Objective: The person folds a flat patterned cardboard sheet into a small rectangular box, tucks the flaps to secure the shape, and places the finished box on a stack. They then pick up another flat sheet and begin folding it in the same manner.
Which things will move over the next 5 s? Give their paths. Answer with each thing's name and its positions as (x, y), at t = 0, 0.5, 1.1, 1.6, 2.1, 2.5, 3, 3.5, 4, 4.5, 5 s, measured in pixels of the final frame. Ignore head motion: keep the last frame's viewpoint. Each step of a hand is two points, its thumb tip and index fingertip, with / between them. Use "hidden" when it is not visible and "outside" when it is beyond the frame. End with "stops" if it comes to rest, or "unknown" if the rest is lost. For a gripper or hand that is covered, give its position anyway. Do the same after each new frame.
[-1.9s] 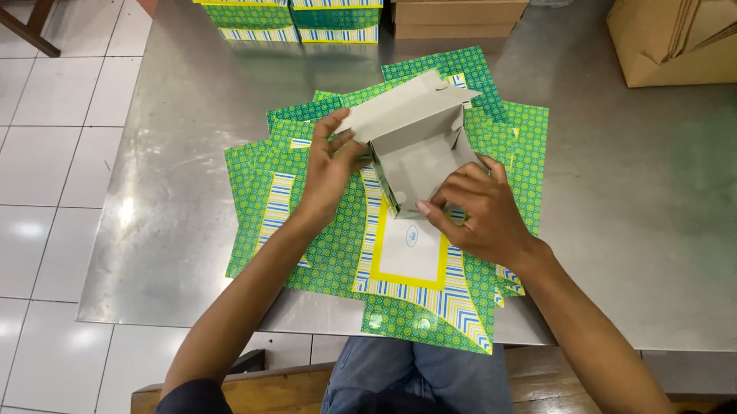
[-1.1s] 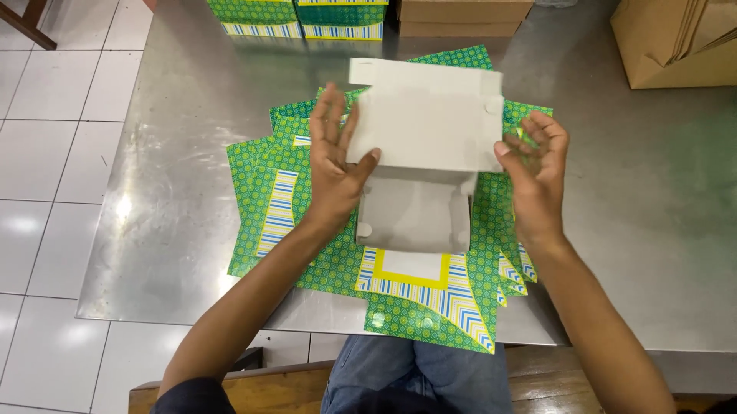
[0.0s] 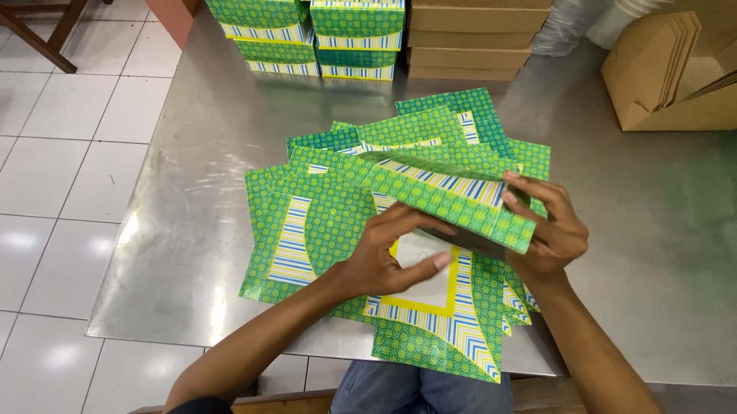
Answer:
green patterned cardboard box: (451, 207) (424, 185) (430, 181) (417, 178) (414, 179) (413, 175) (415, 174) (417, 175) (416, 173) stops
left hand: (452, 263)/(456, 233) (455, 246)/(438, 240) (440, 227)/(443, 220) (445, 232)/(444, 229) (445, 233)/(442, 228) (442, 229)/(438, 226) (441, 230)/(439, 229) (443, 229)/(440, 226) stops
right hand: (487, 209)/(500, 200) (486, 215)/(469, 208) (485, 219)/(490, 220) (472, 228)/(471, 228) (472, 222)/(468, 222) (458, 221)/(460, 231) (462, 218)/(459, 227) (465, 223)/(464, 224) (468, 224)/(466, 223) (468, 215)/(464, 216) (470, 213)/(464, 210)

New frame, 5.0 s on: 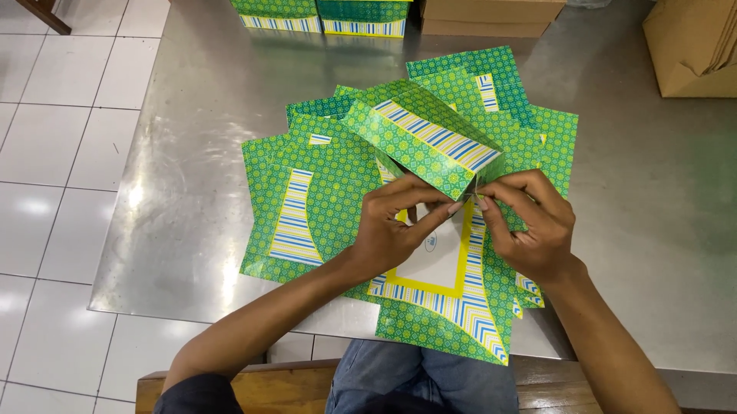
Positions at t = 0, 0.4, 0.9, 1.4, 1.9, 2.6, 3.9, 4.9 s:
right hand: (486, 191)/(479, 187) (486, 192)/(484, 188) (478, 206)/(477, 206) (487, 198)/(487, 198) (478, 196)/(474, 196) (480, 198)/(484, 199) (473, 209)/(475, 212) (469, 210)/(469, 209)

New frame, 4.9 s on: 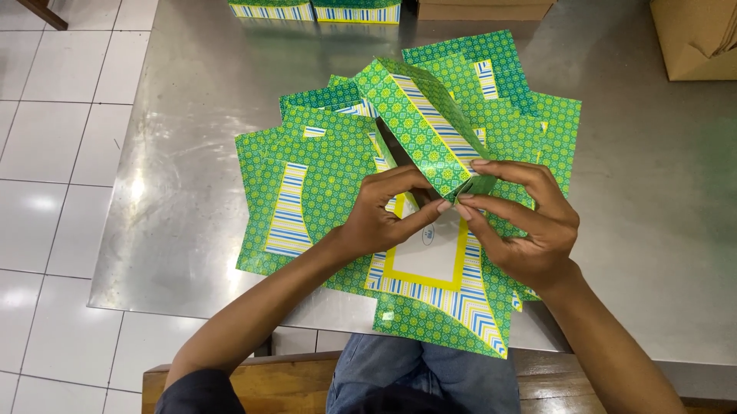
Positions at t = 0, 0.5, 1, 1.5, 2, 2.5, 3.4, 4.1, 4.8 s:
green patterned cardboard box: (425, 133) (423, 137) (427, 134) (420, 135) (421, 131) (471, 120) (466, 119) stops
left hand: (448, 203)/(436, 199) (450, 200)/(446, 196) (445, 198)/(434, 184) (448, 205)/(436, 197) (449, 213)/(443, 185) (397, 134)/(348, 75) (404, 161)/(415, 155) (420, 176)/(421, 165) (417, 173)/(414, 163)
right hand: (464, 203)/(463, 202) (463, 201)/(467, 202) (453, 202)/(476, 200) (455, 196)/(487, 190) (481, 181)/(497, 176) (572, 81)/(590, 72) (459, 163)/(473, 155) (459, 165)/(466, 153) (443, 171)/(452, 164)

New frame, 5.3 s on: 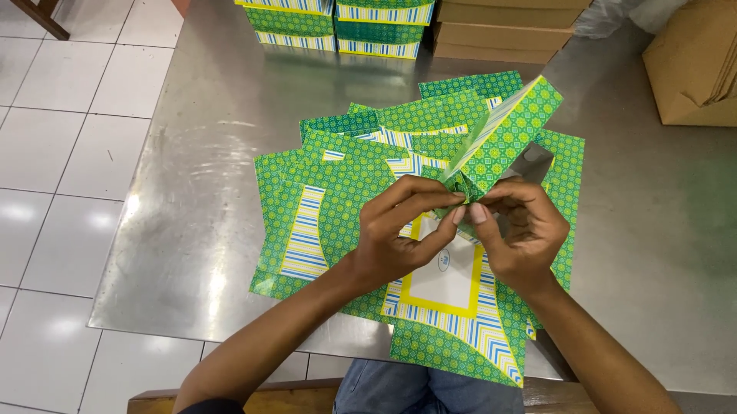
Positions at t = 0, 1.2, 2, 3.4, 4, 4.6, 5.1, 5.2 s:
green patterned cardboard box: (497, 154) (489, 175) (471, 168) (471, 141) (453, 148) stops
left hand: (460, 208)/(464, 193) (423, 169)/(417, 134) (423, 159)/(413, 114) (462, 216)/(409, 137) (464, 214)/(418, 153) (461, 210)/(415, 147) stops
right hand: (477, 204)/(488, 193) (566, 168)/(597, 131) (538, 161)/(540, 137) (528, 180)/(523, 139) (505, 198)/(485, 141) (499, 205)/(476, 154) (489, 202)/(477, 149) (488, 202)/(474, 150)

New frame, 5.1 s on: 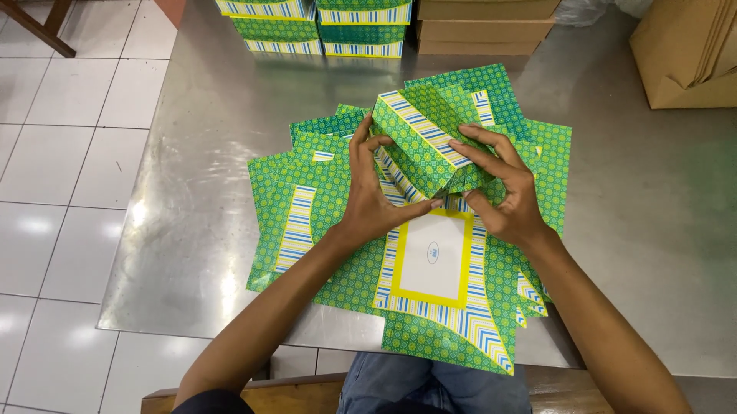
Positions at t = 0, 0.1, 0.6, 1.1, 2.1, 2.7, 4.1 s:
green patterned cardboard box: (428, 143) (427, 144) (427, 145) (445, 138) (418, 123) (350, 84) (239, 26)
left hand: (441, 204)/(392, 140) (440, 203)/(391, 140) (440, 209)/(372, 117) (402, 160)/(409, 135) (402, 184)/(374, 100) (350, 151)/(306, 78) (264, 101)/(219, 54)
right hand: (468, 193)/(452, 142) (468, 193)/(450, 143) (467, 195)/(440, 152) (443, 185)/(466, 122) (451, 192)/(472, 128) (456, 184)/(488, 108) (428, 191)/(425, 150)

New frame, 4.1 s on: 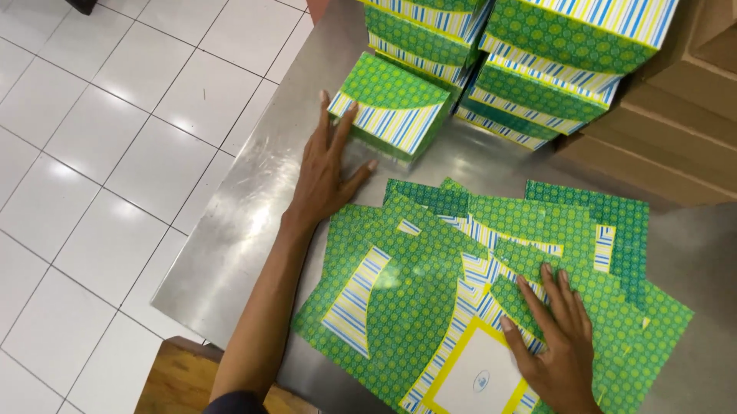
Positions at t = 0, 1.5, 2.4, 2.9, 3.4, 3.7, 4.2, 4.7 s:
green patterned cardboard box: (389, 106) (300, 125) stops
flat green patterned cardboard sheet: (443, 339) (443, 339) (443, 339) (443, 339) (442, 358) (438, 369) (419, 333) (532, 355)
left hand: (376, 161)/(352, 107) (459, 308)/(469, 228) (449, 313)/(469, 255) (430, 329)/(447, 273) (427, 308)/(443, 299) (422, 338)/(431, 341) (409, 304)/(417, 297) (415, 269)/(410, 289)
right hand: (504, 325)/(520, 279) (540, 359)/(547, 320) outside outside (528, 376)/(547, 348) (529, 360)/(527, 303) (572, 340)/(577, 318) outside

